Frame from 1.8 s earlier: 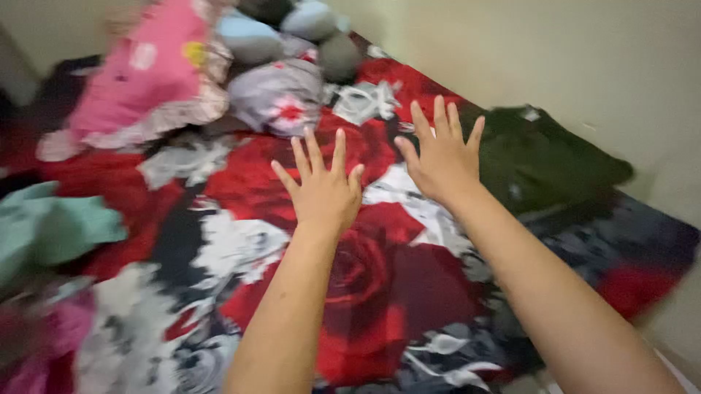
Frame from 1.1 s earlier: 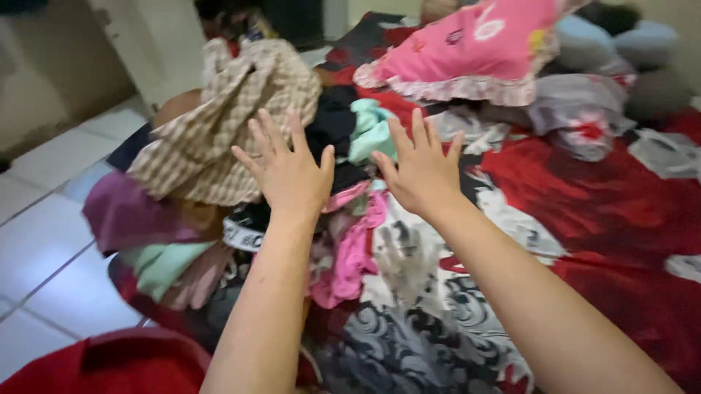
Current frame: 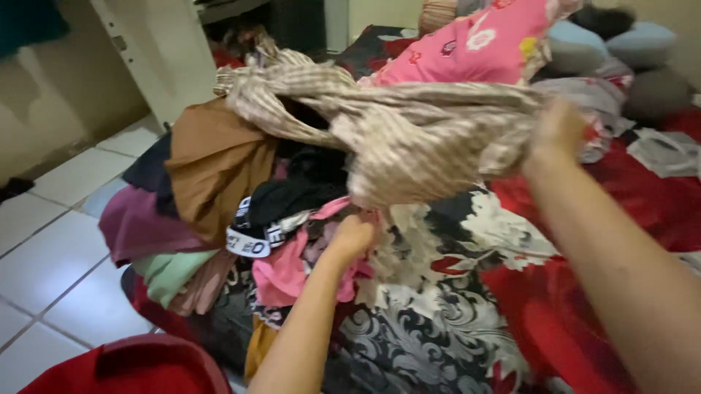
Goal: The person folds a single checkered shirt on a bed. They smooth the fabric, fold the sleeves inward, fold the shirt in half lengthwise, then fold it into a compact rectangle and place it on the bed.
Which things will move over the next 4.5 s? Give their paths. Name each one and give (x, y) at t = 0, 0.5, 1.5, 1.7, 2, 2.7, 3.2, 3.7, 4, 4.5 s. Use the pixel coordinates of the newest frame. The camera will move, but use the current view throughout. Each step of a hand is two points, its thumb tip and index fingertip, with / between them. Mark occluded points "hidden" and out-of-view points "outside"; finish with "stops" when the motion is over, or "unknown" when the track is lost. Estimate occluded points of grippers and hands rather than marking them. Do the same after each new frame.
beige checkered shirt: (394, 131) (520, 245) (531, 269) (544, 269) (575, 236) (497, 278) (491, 267) (514, 284) (528, 279) (518, 277)
left hand: (374, 221)/(377, 225) (438, 256)/(435, 210) (431, 256)/(417, 243) (460, 294)/(434, 239) (418, 222)/(416, 220) (429, 256)/(415, 252) (417, 257)/(397, 251) (503, 272)/(463, 264) (523, 317)/(496, 284) (392, 203)/(389, 173)
right hand: (544, 110)/(532, 112) (491, 276)/(512, 248) (514, 249)/(524, 224) (530, 238)/(530, 231) (698, 217)/(686, 229) (473, 250)/(479, 260) (544, 248)/(541, 234) (584, 250)/(604, 234) (590, 243)/(591, 239) (685, 254)/outside

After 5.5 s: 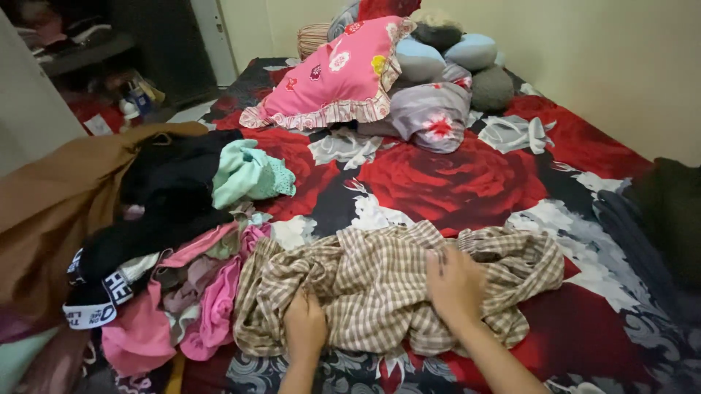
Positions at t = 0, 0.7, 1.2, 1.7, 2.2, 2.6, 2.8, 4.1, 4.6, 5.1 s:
left hand: (310, 290)/(311, 284) (339, 283)/(333, 246) (353, 268)/(350, 252) (356, 263)/(358, 267) (362, 270)/(363, 269) (362, 271)/(362, 268) stops
right hand: (429, 256)/(444, 250) (375, 282)/(392, 284) (374, 268)/(374, 258) (376, 263)/(379, 259) (376, 266)/(374, 265) (372, 269)/(369, 267) stops

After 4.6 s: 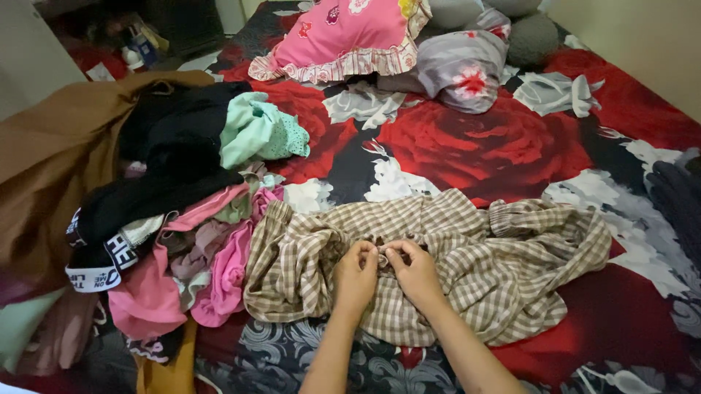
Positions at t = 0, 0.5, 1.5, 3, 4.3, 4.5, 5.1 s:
left hand: (374, 249)/(374, 250) (376, 251)/(373, 249) (377, 254)/(375, 249) (379, 256)/(378, 257) (382, 236)/(384, 236) (383, 238)/(384, 239) (393, 254)/(387, 251)
right hand: (388, 252)/(386, 249) (385, 251)/(386, 251) (384, 251)/(392, 246) (384, 263)/(389, 262) (399, 237)/(393, 239) (399, 234)/(396, 236) (398, 253)/(402, 244)

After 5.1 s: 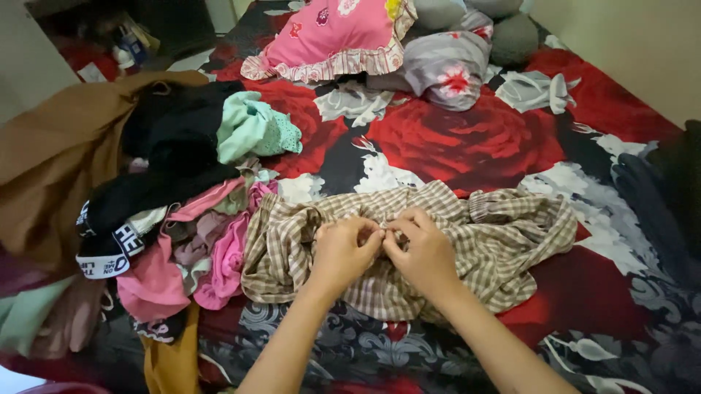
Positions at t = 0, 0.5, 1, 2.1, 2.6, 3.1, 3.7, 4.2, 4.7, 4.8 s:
beige checkered shirt: (405, 250) (409, 248) (403, 250) (409, 231) (516, 80) (421, 209) (419, 211) (405, 211) (370, 219) (369, 218)
left hand: (382, 235)/(377, 234) (377, 237)/(379, 232) (362, 269)/(347, 238) (306, 195)/(310, 184) (409, 26)/outside (317, 215)/(292, 202) (364, 260)/(340, 276) (317, 230)/(328, 229) (268, 231)/(271, 224) (293, 243)/(290, 240)
right hand: (386, 234)/(390, 227) (389, 236)/(384, 241) (404, 244)/(414, 217) (522, 269)/(522, 262) (692, 124)/(679, 133) (354, 294)/(346, 260) (422, 263)/(433, 256) (434, 244)/(454, 271) (459, 261)/(466, 237) (457, 248)/(459, 232)

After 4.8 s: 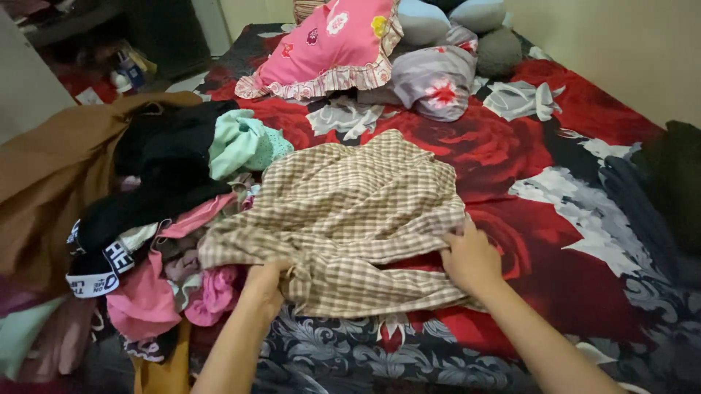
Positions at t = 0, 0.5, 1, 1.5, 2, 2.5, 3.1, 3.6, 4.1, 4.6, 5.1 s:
beige checkered shirt: (356, 228) (363, 264) (357, 78) (425, 148) (407, 188) (408, 228) stops
left hand: (283, 254)/(281, 252) (297, 276)/(297, 267) (322, 172)/(317, 178) (272, 158)/(284, 171) (294, 239)/(294, 225) (309, 233)/(305, 220) (291, 244)/(268, 225) (379, 214)/(375, 196) (309, 186)/(288, 172) (378, 172)/(375, 161) (324, 156)/(307, 143)
right hand: (442, 255)/(443, 238) (457, 300)/(456, 306) (556, 162)/(549, 160) (513, 187)/(527, 181) (529, 237)/(524, 234) (456, 257)/(452, 246) (506, 245)/(529, 226) (384, 217)/(386, 195) (491, 191)/(510, 178) (399, 172)/(409, 158) (469, 160)/(484, 161)

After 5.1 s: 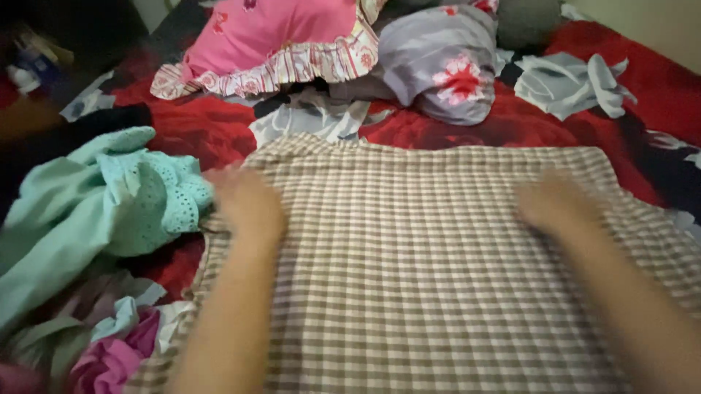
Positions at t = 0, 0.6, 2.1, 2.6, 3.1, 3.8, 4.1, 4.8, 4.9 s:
left hand: (278, 190)/(247, 170) (285, 188)/(260, 162) (369, 363)/(338, 308) outside/(248, 359) outside outside outside outside outside
right hand: (517, 189)/(540, 186) (543, 184)/(568, 162) (504, 358)/(535, 310) outside outside outside outside outside outside

